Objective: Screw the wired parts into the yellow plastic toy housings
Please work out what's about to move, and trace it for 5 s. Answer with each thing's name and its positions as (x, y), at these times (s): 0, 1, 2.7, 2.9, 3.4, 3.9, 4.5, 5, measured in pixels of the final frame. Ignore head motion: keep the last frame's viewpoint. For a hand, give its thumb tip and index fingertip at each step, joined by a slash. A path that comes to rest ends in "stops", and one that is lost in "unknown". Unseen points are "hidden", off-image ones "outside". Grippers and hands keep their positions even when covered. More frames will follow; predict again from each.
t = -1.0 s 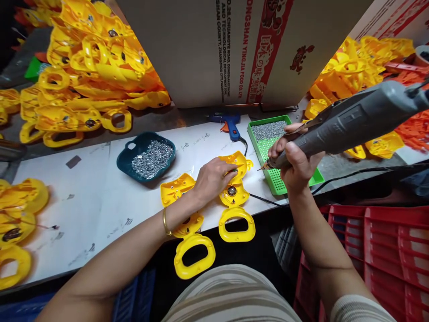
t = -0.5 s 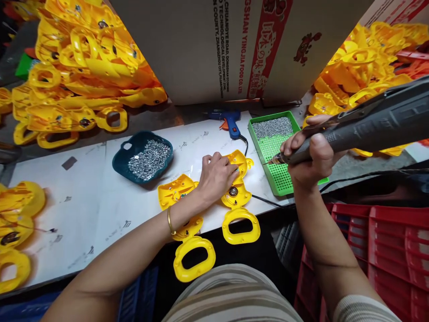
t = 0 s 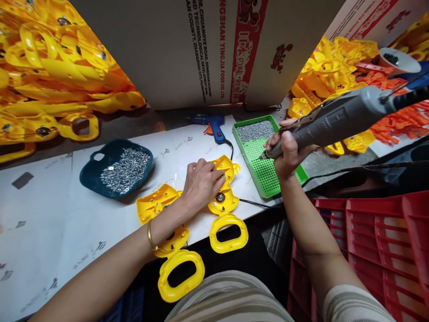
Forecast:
grey electric screwdriver: (332, 122) (320, 120) (277, 124) (305, 151) (317, 182) (306, 200) (322, 199) (328, 210)
left hand: (222, 177)/(222, 177) (223, 177)/(223, 177) (221, 178)/(220, 181) (223, 183)/(228, 173) (269, 214)/(265, 179) (264, 228)/(258, 195) (242, 234)/(242, 223) (288, 240)/(262, 244)
right hand: (286, 132)/(282, 127) (278, 131)/(277, 125) (232, 158)/(233, 138) (299, 176)/(263, 157) (295, 223)/(277, 183) (276, 240)/(265, 194) (291, 234)/(283, 176) (311, 248)/(276, 184)

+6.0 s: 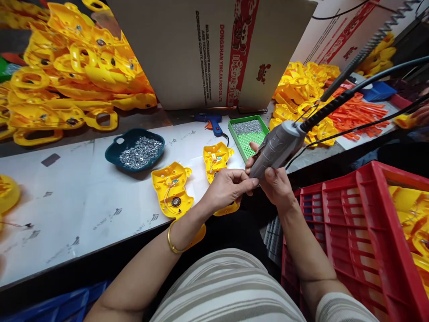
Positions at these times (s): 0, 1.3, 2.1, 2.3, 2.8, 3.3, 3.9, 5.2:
grey electric screwdriver: (276, 150) (267, 174) (283, 155) (283, 153) (264, 162) (257, 166) (255, 166) (258, 140)
left hand: (266, 181)/(249, 192) (146, 160)/(144, 153) (137, 144)/(136, 149) (165, 161)/(163, 160) (227, 199)/(228, 195) (227, 202)/(229, 197) (227, 202)/(233, 199) (220, 202)/(220, 195)
right hand: (268, 170)/(247, 160) (272, 164)/(267, 148) (263, 168)/(257, 150) (260, 165)/(260, 150) (261, 167)/(253, 157) (250, 172)/(244, 163) (248, 170)/(243, 165) (228, 157)/(230, 154)

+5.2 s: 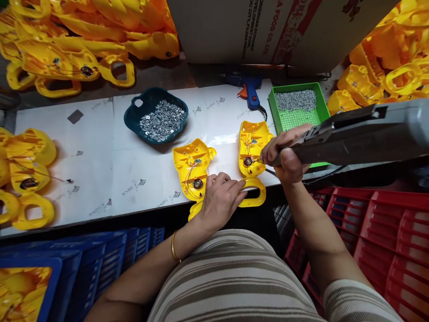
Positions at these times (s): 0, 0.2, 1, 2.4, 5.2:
grey electric screwdriver: (355, 136) (359, 141) (323, 185) (366, 190) hidden
left hand: (246, 192)/(246, 184) (246, 190)/(246, 184) (174, 124)/(174, 121) (244, 196)/(247, 180) (267, 211)/(257, 195)
right hand: (282, 152)/(284, 146) (277, 158)/(280, 151) (322, 172)/(310, 162) (350, 204)/(316, 180) unknown

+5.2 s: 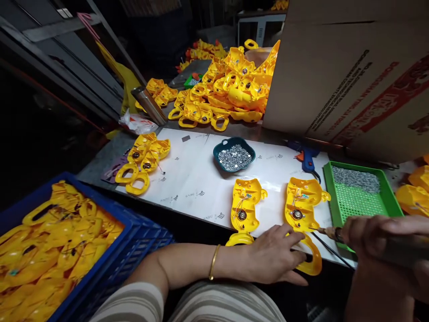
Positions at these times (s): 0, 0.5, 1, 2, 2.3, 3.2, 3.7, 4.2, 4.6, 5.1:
grey electric screwdriver: hidden hidden (388, 277) (380, 269) (372, 263) (363, 235) (357, 231) (367, 242) (377, 253) (374, 255)
yellow toy housing with handle: (244, 215) (244, 215) (244, 215) (244, 215) (244, 215) (267, 218) stops
left hand: (309, 279)/(298, 254) (240, 160)/(242, 161) (254, 183)/(256, 181) (275, 247)/(279, 233) (272, 243)/(283, 230) (271, 238)/(261, 203) (270, 238)/(261, 203) (270, 238)/(261, 204) (244, 179)/(244, 173) (240, 157)/(240, 160)

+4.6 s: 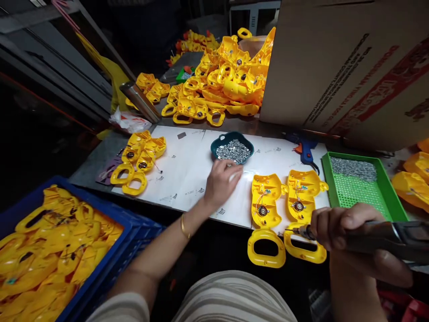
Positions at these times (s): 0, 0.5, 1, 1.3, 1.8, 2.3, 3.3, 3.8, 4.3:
grey electric screwdriver: (382, 240) (378, 242) (371, 248) (362, 258) (355, 246) (354, 246) (349, 218) (342, 210) (316, 200)
left hand: (244, 174)/(244, 168) (239, 152)/(239, 155) (260, 230)/(266, 226) (261, 238)/(267, 233) (262, 239)/(269, 234) (264, 236)/(269, 234) (268, 232)/(255, 198) (263, 227)/(255, 197) (260, 225)/(256, 208)
right hand: (384, 261)/(348, 228) (368, 259)/(340, 228) (386, 264)/(350, 230) (370, 278)/(331, 239) (350, 260)/(324, 231) (341, 260)/(317, 232) (299, 222)/(291, 202) (286, 217)/(278, 201) (270, 213)/(267, 205)

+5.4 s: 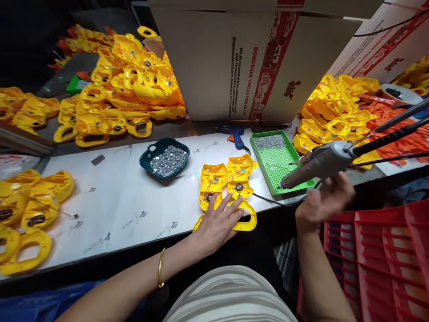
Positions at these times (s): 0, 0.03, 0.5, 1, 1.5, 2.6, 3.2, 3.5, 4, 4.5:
blue hot glue gun: (236, 135) (236, 135) (235, 134) (240, 130) (268, 197) (271, 204) (271, 205) (271, 204) (274, 194) (245, 172)
yellow toy housing with handle: (240, 188) (239, 188) (207, 202) (196, 208) (207, 205) (209, 207) (209, 208) (210, 208) (210, 208) (209, 204)
yellow toy housing with handle: (211, 195) (211, 195) (187, 190) (186, 191) (185, 188) stops
left hand: (234, 230)/(244, 215) (232, 230)/(241, 215) (181, 229)/(184, 229) (170, 244)/(181, 227) (236, 213)/(223, 179) (236, 215)/(226, 182) (236, 215)/(226, 182) (236, 215)/(225, 182) (235, 215)/(222, 181) (219, 185)/(207, 163)
right hand: (310, 191)/(332, 175) (307, 197)/(328, 183) (234, 141)/(238, 131) (235, 151)/(239, 142) (260, 214)/(255, 210) (263, 220)/(264, 227) (264, 221)/(271, 238) (264, 221)/(273, 237) (269, 210)/(261, 212) (240, 182)/(243, 189)

